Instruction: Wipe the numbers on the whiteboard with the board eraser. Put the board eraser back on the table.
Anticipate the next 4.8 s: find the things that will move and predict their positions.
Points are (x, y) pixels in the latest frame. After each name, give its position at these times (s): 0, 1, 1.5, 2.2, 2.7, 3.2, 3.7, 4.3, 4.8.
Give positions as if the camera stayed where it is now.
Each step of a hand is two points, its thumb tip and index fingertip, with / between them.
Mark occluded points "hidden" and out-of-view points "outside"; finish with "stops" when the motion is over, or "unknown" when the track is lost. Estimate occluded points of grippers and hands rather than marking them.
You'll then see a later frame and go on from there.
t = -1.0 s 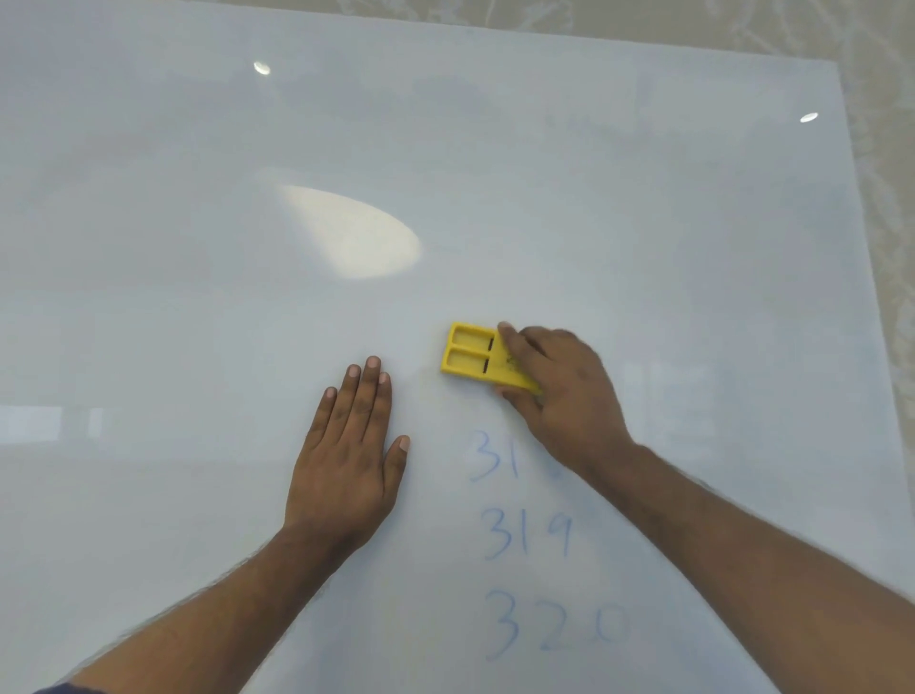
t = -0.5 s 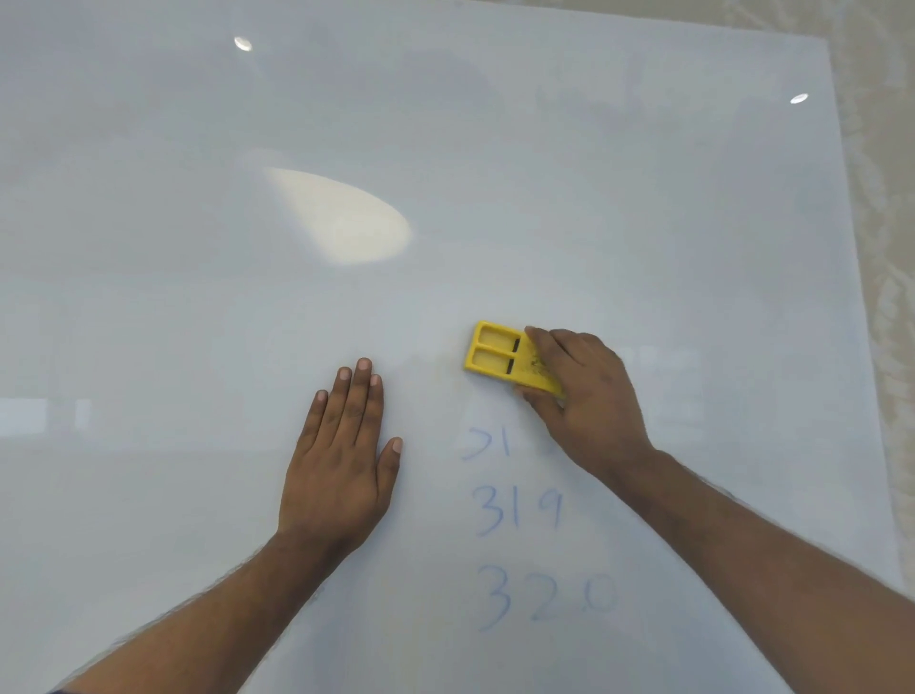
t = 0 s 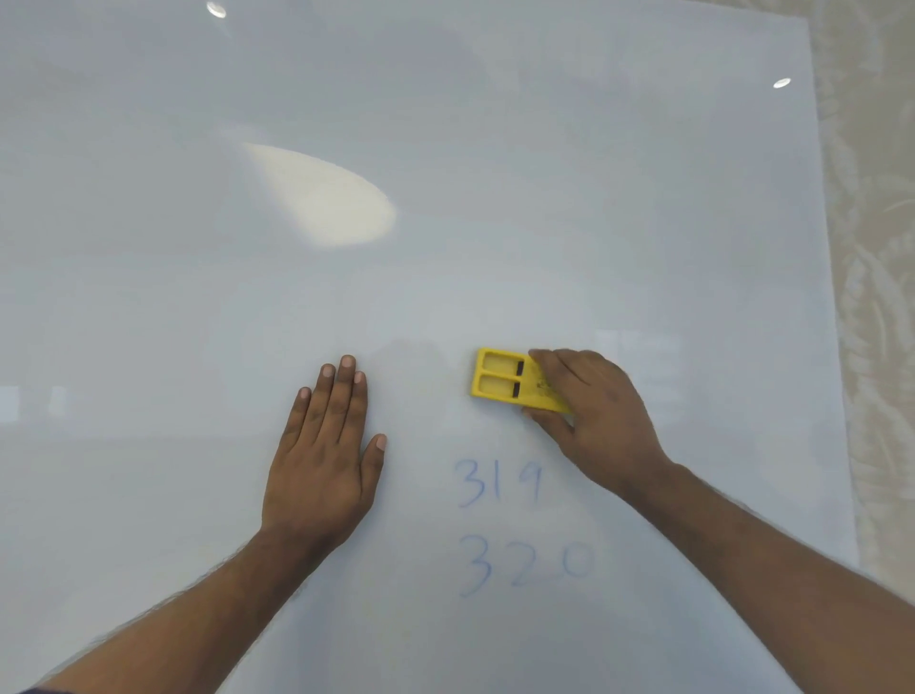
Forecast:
yellow board eraser: (526, 381) (515, 518) (491, 548) (506, 608) (576, 572) outside outside outside hidden
left hand: (371, 431)/(349, 373) (377, 489)/(358, 429) (381, 515)/(359, 453) (385, 546)/(365, 483) (385, 571)/(368, 505) outside/(516, 640) outside outside unknown
right hand: (527, 400)/(534, 354) (528, 523)/(525, 476) (504, 565)/(497, 516) (528, 620)/(514, 578) (588, 594)/(584, 544) outside/(608, 675) outside unknown

